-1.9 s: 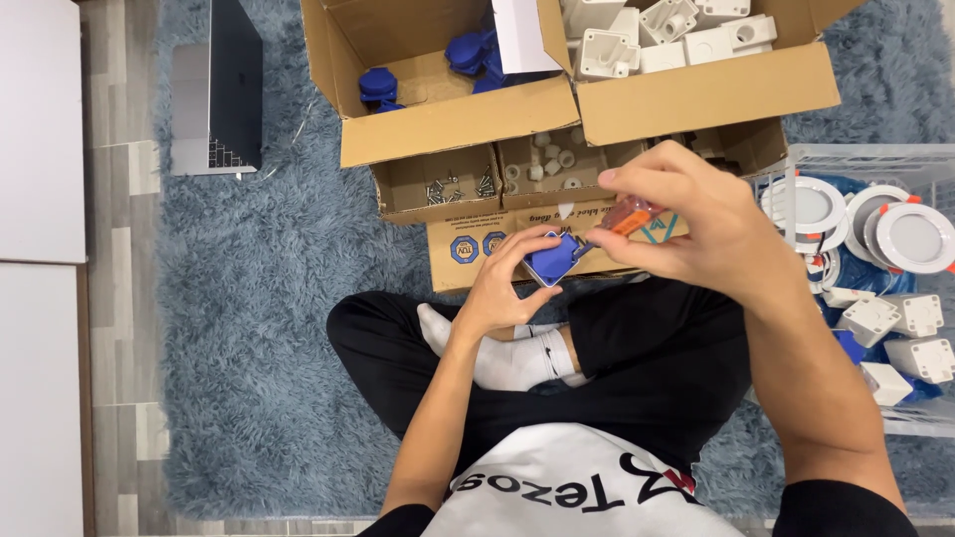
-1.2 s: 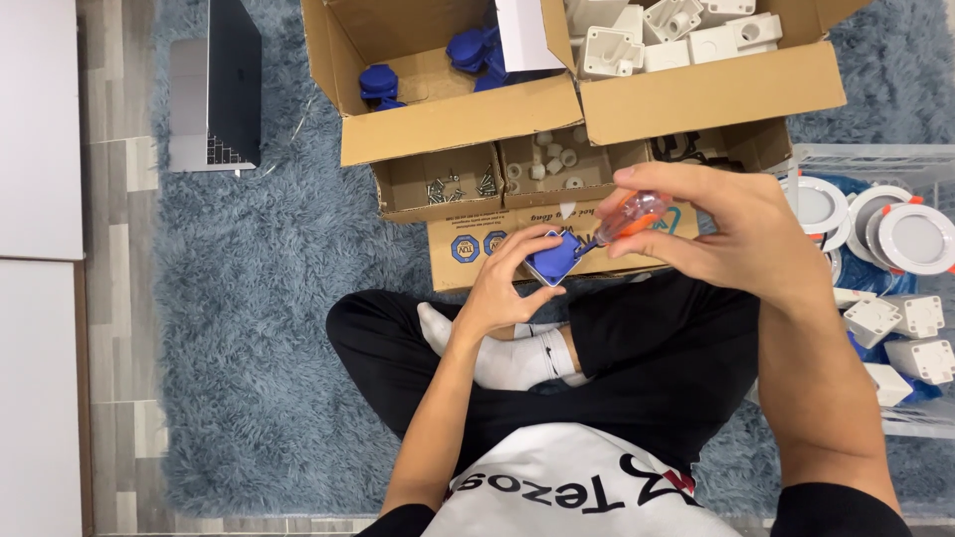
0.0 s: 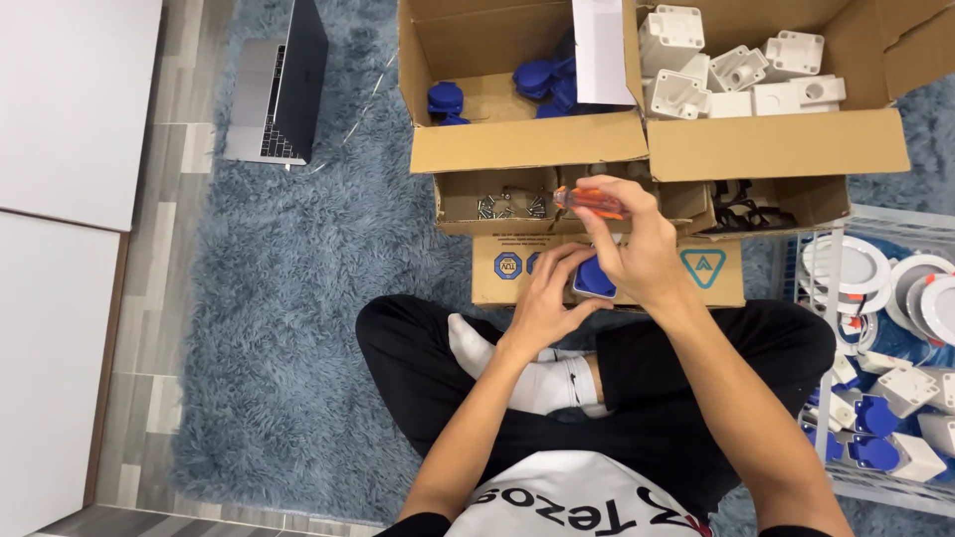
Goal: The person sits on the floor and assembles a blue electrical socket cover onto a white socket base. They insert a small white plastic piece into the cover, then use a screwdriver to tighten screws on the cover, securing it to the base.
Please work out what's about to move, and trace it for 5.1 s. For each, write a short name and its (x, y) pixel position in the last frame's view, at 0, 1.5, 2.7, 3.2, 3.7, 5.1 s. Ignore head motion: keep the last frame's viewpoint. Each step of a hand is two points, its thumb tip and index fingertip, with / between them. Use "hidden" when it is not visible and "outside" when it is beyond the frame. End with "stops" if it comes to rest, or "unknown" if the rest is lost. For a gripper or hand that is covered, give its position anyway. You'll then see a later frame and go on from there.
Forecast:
orange-handled screwdriver: (585, 200) (725, 320) (743, 314) (784, 309) (791, 277) (718, 264)
small metal screw: hidden (556, 286) (559, 291) (609, 339) (658, 301) (641, 294)
left hand: (610, 300)/(592, 247) (547, 285)/(556, 281) (555, 299)/(548, 287) (594, 313)/(593, 285) (593, 302)/(614, 263) (608, 306)/(606, 256)
right hand: (577, 205)/(601, 184) (776, 338)/(819, 319) (807, 328)/(844, 310) (833, 309)/(902, 268) (812, 283)/(881, 235) (671, 261)/(737, 211)

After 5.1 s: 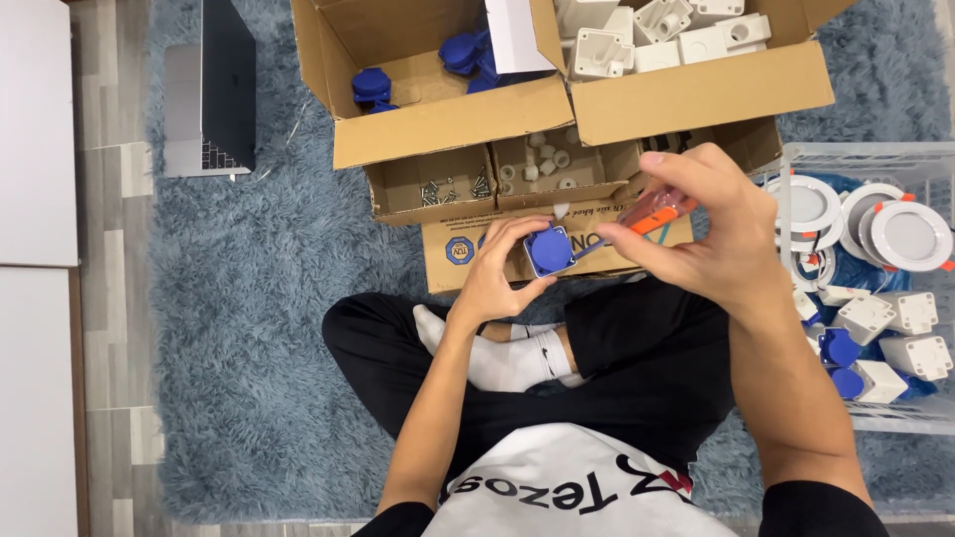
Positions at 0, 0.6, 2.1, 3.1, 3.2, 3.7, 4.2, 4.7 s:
orange-handled screwdriver: (642, 221) (645, 216) (634, 224) (639, 232) (635, 234) (629, 231) (633, 222) (638, 240)
right hand: (600, 223)/(649, 163) (656, 233)/(647, 159) (598, 238)/(627, 178) (586, 245)/(627, 182) (577, 261)/(630, 182) (626, 252)/(621, 192) (593, 232)/(638, 176) (613, 242)/(673, 194)

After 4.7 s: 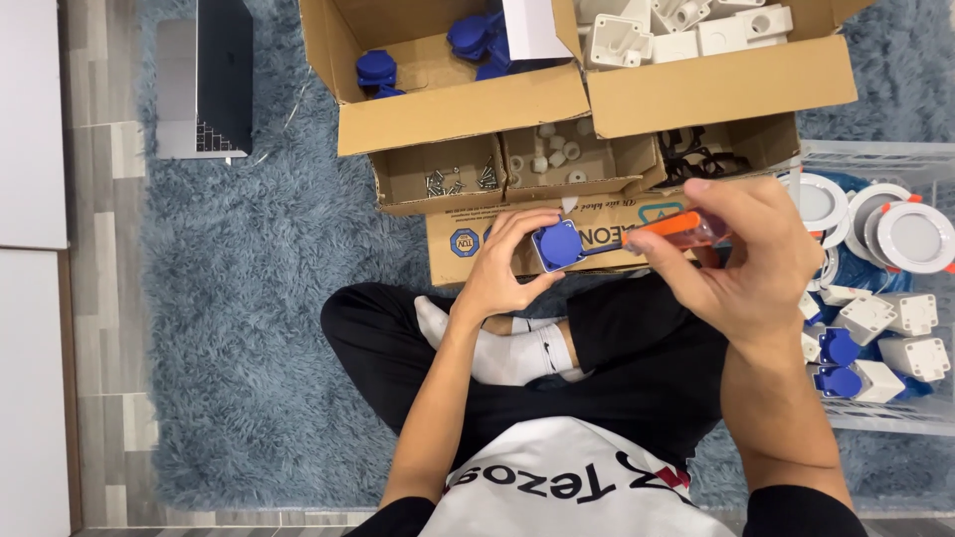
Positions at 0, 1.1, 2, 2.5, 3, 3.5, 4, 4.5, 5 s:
orange-handled screwdriver: (660, 234) (536, 163) (679, 237) (686, 260) (692, 263) (693, 268) (687, 268) (683, 264) (756, 255)
small metal screw: hidden hidden (501, 207) (508, 241) (510, 246) (507, 254) (508, 258) (509, 257) (581, 292)
left hand: (566, 272)/(558, 220) (572, 275)/(547, 220) (495, 247)/(484, 222) (511, 250)/(509, 233) (500, 251)/(504, 242) (503, 259)/(502, 254) (503, 263)/(505, 258) (505, 261)/(508, 258) (559, 273)/(561, 238)
right hand: (632, 236)/(700, 188) (528, 169)/(548, 151) (750, 251)/(776, 235) (755, 276)/(778, 253) (769, 280)/(786, 255) (770, 283)/(785, 258) (764, 284)/(777, 261) (726, 275)/(767, 250) (792, 258)/(869, 203)

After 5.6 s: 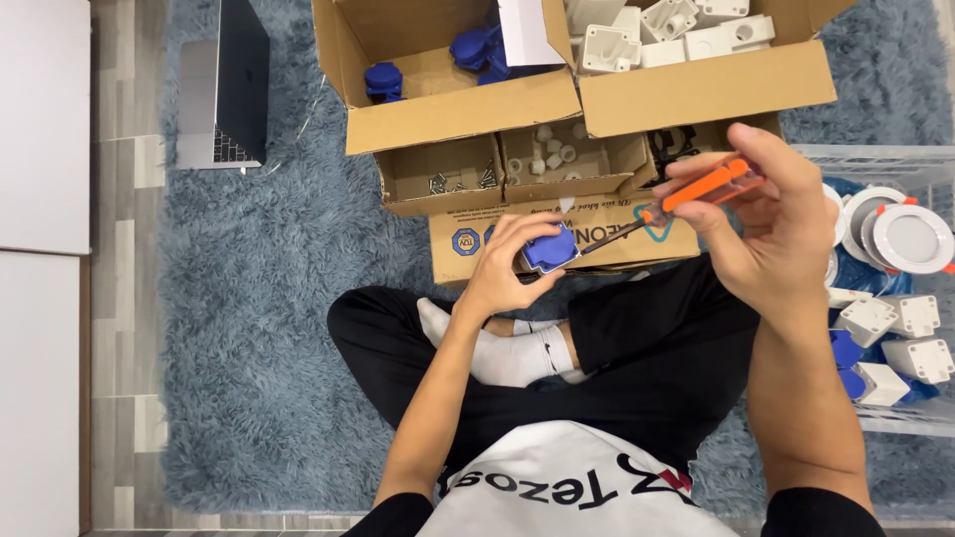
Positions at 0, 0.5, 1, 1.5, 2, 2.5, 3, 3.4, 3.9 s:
orange-handled screwdriver: (680, 198) (636, 202) (642, 188) (631, 200) stops
right hand: (687, 203)/(735, 138) (651, 216)/(662, 141) (599, 205)/(654, 136) (644, 213)/(620, 148) (586, 209)/(624, 147) (641, 216)/(612, 151) (591, 213)/(627, 150) (640, 219)/(614, 150) (594, 212)/(626, 157)

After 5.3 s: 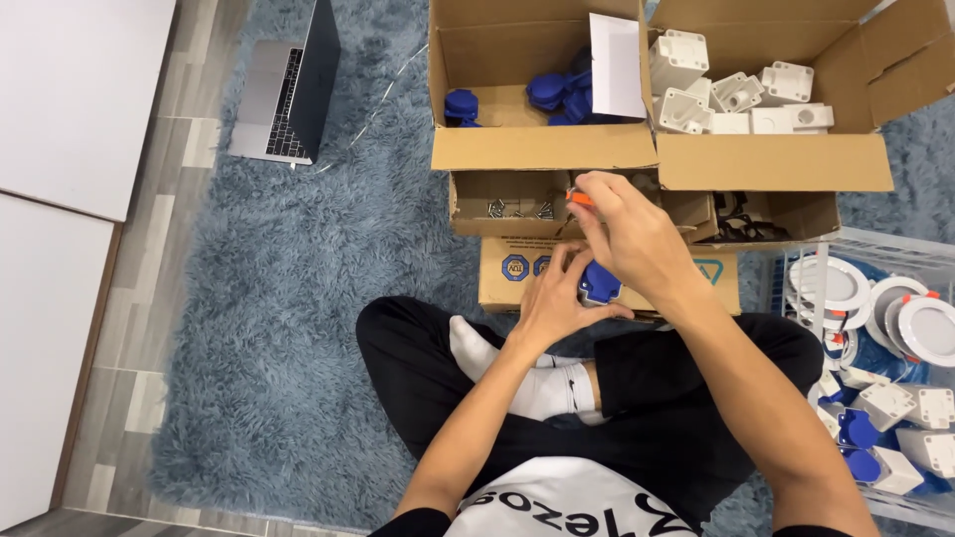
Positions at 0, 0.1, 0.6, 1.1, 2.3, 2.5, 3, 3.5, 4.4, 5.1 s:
orange-handled screwdriver: (580, 200) (583, 198) (699, 246) (743, 302) (750, 309) (751, 309) (773, 297) (788, 277) (724, 247) (715, 246)
small metal screw: hidden hidden (554, 206) (568, 264) (570, 282) (570, 282) (593, 295) (655, 302) hidden hidden
left hand: (631, 317)/(599, 252) (631, 318)/(600, 250) (587, 293)/(568, 248) (559, 275)/(559, 252) (572, 288)/(574, 278) (572, 288)/(577, 280) (588, 300)/(594, 292) (612, 317)/(630, 271) (621, 327)/(617, 270) (621, 327)/(618, 269)
right hand: (578, 206)/(580, 179) (580, 206)/(587, 180) (715, 253)/(787, 247) (783, 309)/(850, 305) (796, 316)/(857, 303) (792, 319)/(853, 303) (798, 304)/(878, 270) (796, 286)/(881, 237) (714, 261)/(758, 203) (669, 248)/(735, 198)

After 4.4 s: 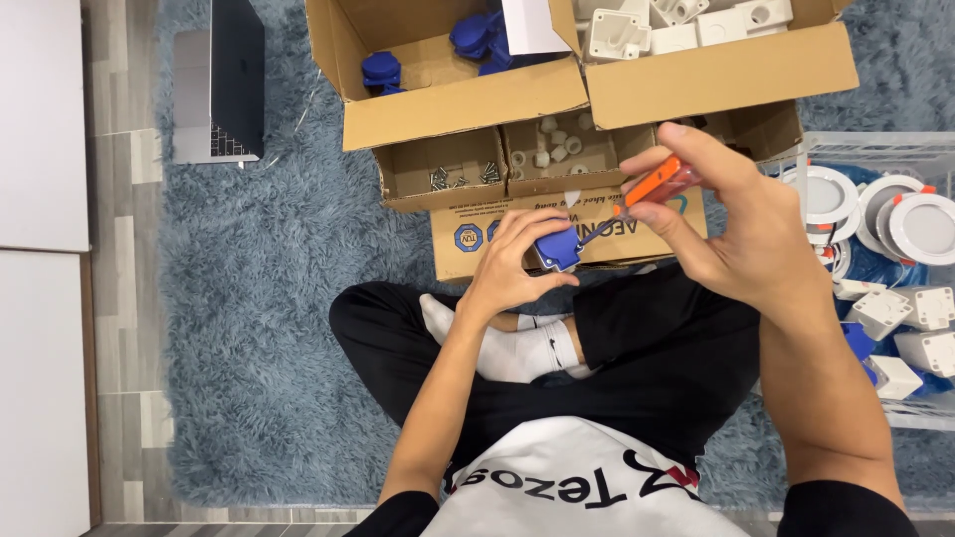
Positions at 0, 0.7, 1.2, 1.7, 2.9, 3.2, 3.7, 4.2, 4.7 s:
orange-handled screwdriver: (645, 189) (644, 187) (642, 190) (634, 206) (637, 207) (640, 200) (632, 200) stops
right hand: (642, 205)/(668, 133) (601, 196)/(655, 129) (654, 211)/(643, 134) (586, 215)/(622, 157) (573, 224)/(630, 158) (613, 228)/(632, 149) (605, 218)/(622, 154) (628, 219)/(612, 141) (592, 211)/(615, 153)

